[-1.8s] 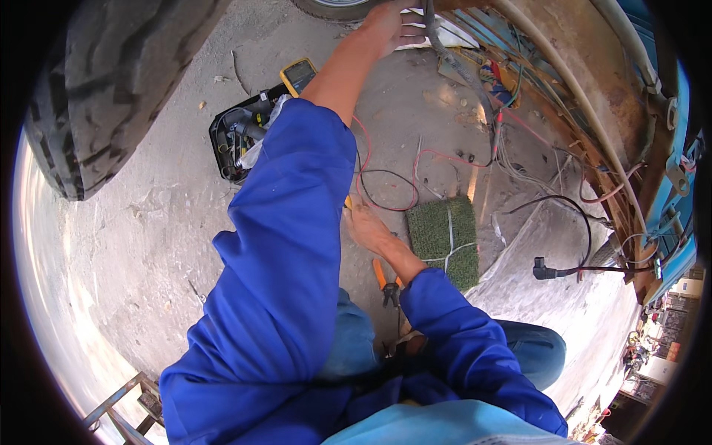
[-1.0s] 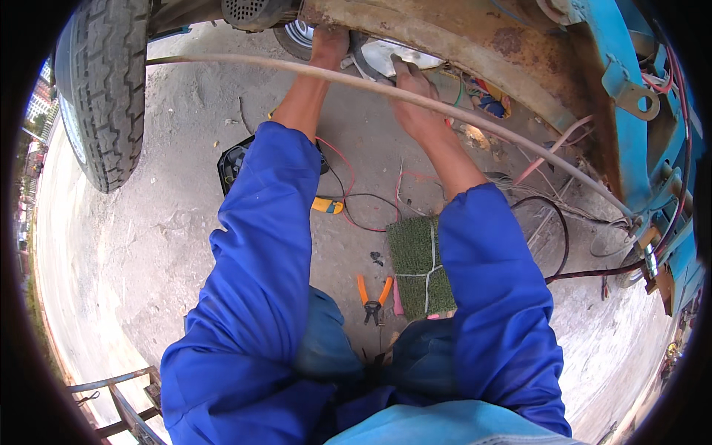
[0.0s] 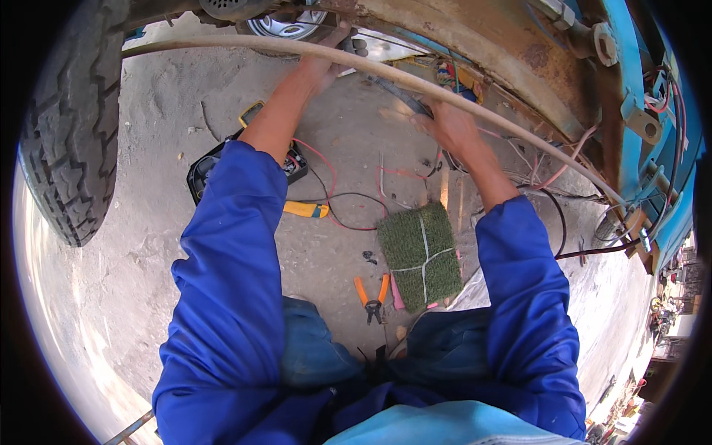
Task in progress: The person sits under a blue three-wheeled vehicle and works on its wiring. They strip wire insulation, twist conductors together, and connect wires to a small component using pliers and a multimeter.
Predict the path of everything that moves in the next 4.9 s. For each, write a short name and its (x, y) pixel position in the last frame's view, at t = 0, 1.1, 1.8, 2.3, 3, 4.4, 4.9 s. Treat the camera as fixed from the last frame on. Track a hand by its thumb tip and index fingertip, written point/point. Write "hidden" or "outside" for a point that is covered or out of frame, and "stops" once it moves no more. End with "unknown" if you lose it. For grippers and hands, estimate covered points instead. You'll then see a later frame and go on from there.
grey sleeved wiring harness: (400, 93) (409, 107) (408, 113) (409, 113) (408, 114) (414, 120) (415, 119)
left hand: (346, 31)/(355, 33) (421, 117)/(419, 113) (404, 121)/(407, 124) (407, 119)/(408, 120) (406, 123)/(401, 121) (409, 122)/(412, 118) (411, 118)/(412, 118)
right hand: (415, 122)/(423, 107) (430, 120)/(427, 108) (430, 125)/(425, 114) (426, 129)/(419, 110) (422, 130)/(420, 111) (426, 126)/(421, 106) (423, 132)/(419, 109)

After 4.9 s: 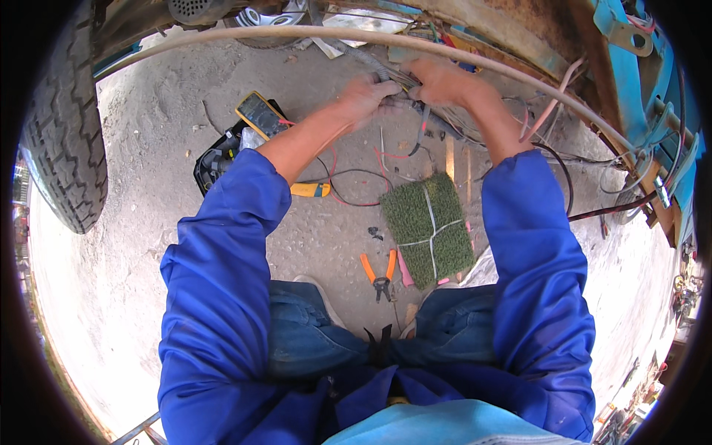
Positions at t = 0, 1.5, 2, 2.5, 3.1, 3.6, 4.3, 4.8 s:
grey sleeved wiring harness: (403, 87) (384, 91) (370, 83) (352, 92) (364, 77) (352, 77) (353, 63) (351, 51)
left hand: (398, 86)/(400, 87) (390, 99)/(392, 88) (371, 61)/(375, 69) (340, 77)/(344, 87) (346, 43)/(345, 53) (332, 47)/(333, 49) (328, 23)/(335, 18) (342, 30)/(338, 29)
right hand: (411, 99)/(406, 76) (409, 85)/(403, 65) (386, 75)/(383, 61) (402, 66)/(402, 54) (386, 50)/(388, 43) (394, 39)/(398, 35) (350, 50)/(350, 49) (358, 48)/(356, 45)

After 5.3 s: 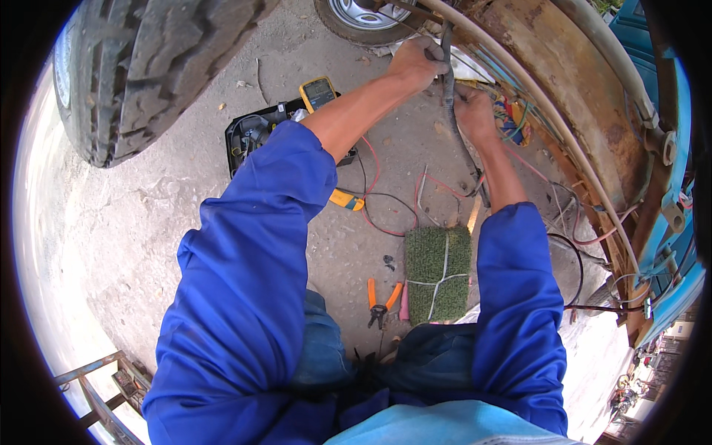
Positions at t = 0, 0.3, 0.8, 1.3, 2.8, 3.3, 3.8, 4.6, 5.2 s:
grey sleeved wiring harness: (449, 98) (459, 105) (451, 108) (450, 102) (439, 97) (489, 85) (501, 91) (467, 103) (502, 103)
left hand: (447, 69)/(438, 63) (458, 62)/(448, 57) (458, 63)/(459, 60) (447, 26)/(450, 27) (449, 31)/(453, 28) (445, 32)/(455, 41) (436, 24)/(439, 28) (447, 24)/(438, 23) (450, 29)/(449, 31)
right hand: (444, 91)/(444, 95) (439, 95)/(442, 104) (442, 102)/(441, 97) (435, 98)/(438, 99) (415, 105)/(438, 103) (474, 62)/(471, 64) (494, 85)/(491, 75) (469, 105)/(472, 92) (483, 87)/(484, 87)

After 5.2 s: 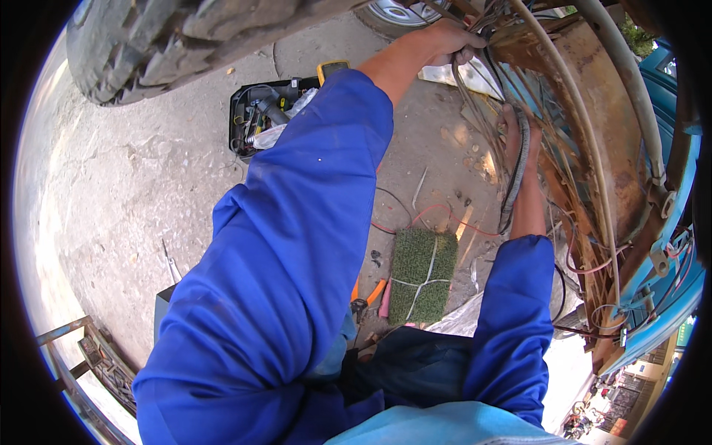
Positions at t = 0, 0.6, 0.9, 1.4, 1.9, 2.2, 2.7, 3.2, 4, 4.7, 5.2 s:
grey sleeved wiring harness: (518, 125) (486, 112) (503, 112) (485, 119) (504, 126) (507, 132) (503, 133) (477, 127) (509, 121) (498, 123) (499, 117)
yellow multimeter: (333, 73) (333, 73) (333, 73) (333, 73) (333, 73) (333, 73) (333, 73) (333, 73) (333, 73) (339, 89) (300, 66)
black open toolbox with tools: (274, 116) (274, 116) (274, 116) (274, 116) (274, 116) (274, 116) (274, 116) (274, 116) (274, 116) (295, 112) (262, 98)
left hand: (486, 43)/(484, 44) (483, 51)/(482, 48) (477, 54)/(476, 51) (472, 68)/(470, 61) (463, 84)/(469, 76) (462, 81)/(471, 72) (458, 80)/(459, 76) (458, 79)/(461, 77) (460, 81)/(463, 81) (342, 153)/(360, 144) (341, 110)/(337, 104)
right hand: (504, 105)/(503, 105) (485, 123)/(501, 104) (515, 126)/(518, 108) (489, 133)/(490, 126) (503, 142)/(513, 124) (509, 146)/(510, 134) (507, 143)/(505, 128) (436, 176)/(432, 153) (513, 126)/(520, 122) (505, 128)/(514, 121) (494, 129)/(503, 119)

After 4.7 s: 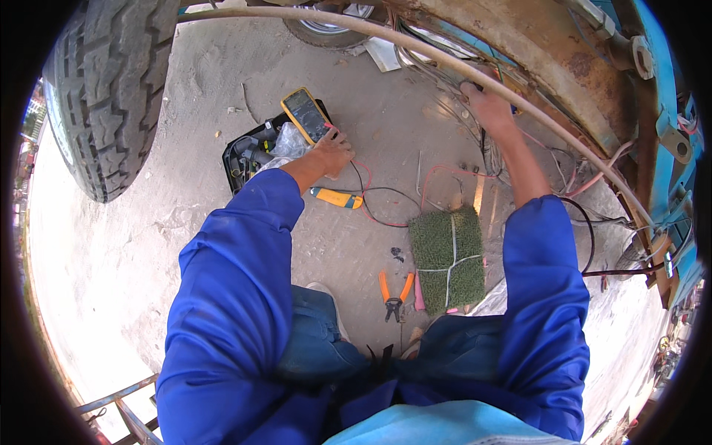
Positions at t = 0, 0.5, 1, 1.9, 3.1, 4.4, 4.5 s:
grey sleeved wiring harness: (456, 80) (454, 74) (448, 72) (443, 64) (428, 75) (436, 68) (436, 69)
yellow multimeter: (307, 115) (264, 110) (252, 116) stops
black open toolbox with tools: (270, 150) (239, 150) (227, 157) stops
left hand: (336, 169)/(349, 154) (319, 131)/(315, 127) (400, 49)/(400, 52) (396, 54)/(399, 47) (398, 61)/(407, 57) outside outside
right hand: (463, 82)/(472, 71) (451, 88)/(461, 75) (461, 80)/(466, 78) (456, 80)/(460, 62) (436, 92)/(428, 63) (454, 100)/(457, 75) (452, 101)/(455, 75)

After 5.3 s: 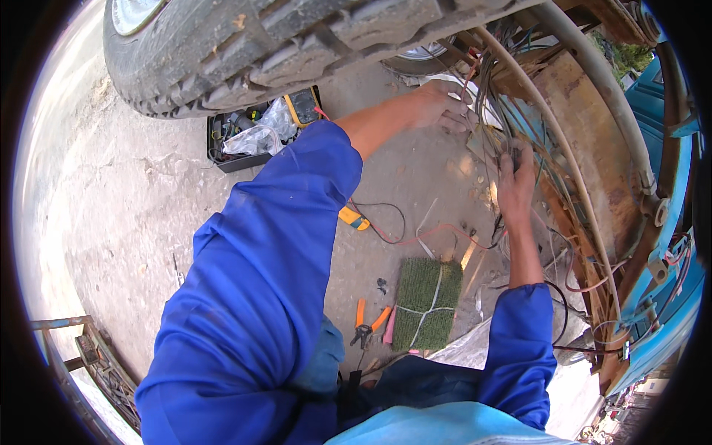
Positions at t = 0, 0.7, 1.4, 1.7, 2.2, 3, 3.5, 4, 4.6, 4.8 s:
grey sleeved wiring harness: (503, 136) (501, 137) (507, 140) (507, 135) (499, 140) (501, 144) (507, 143) (498, 157) (493, 167) (490, 166)
left hand: (465, 106)/(470, 103) (469, 89)/(471, 96) (476, 96)/(476, 102) (485, 91)/(481, 98) (482, 74)/(479, 82) (479, 100)/(479, 98) (475, 89)/(478, 96) (470, 86)/(473, 92) (466, 101)/(474, 107) (465, 96)/(474, 105)
right hand: (507, 154)/(512, 141) (504, 157)/(511, 150) (511, 155)/(520, 143) (514, 152)/(520, 138) (501, 158)/(509, 158) (495, 161)/(510, 146) (519, 153)/(514, 147) (494, 173)/(505, 156) (516, 178)/(512, 170) (521, 180)/(519, 175)

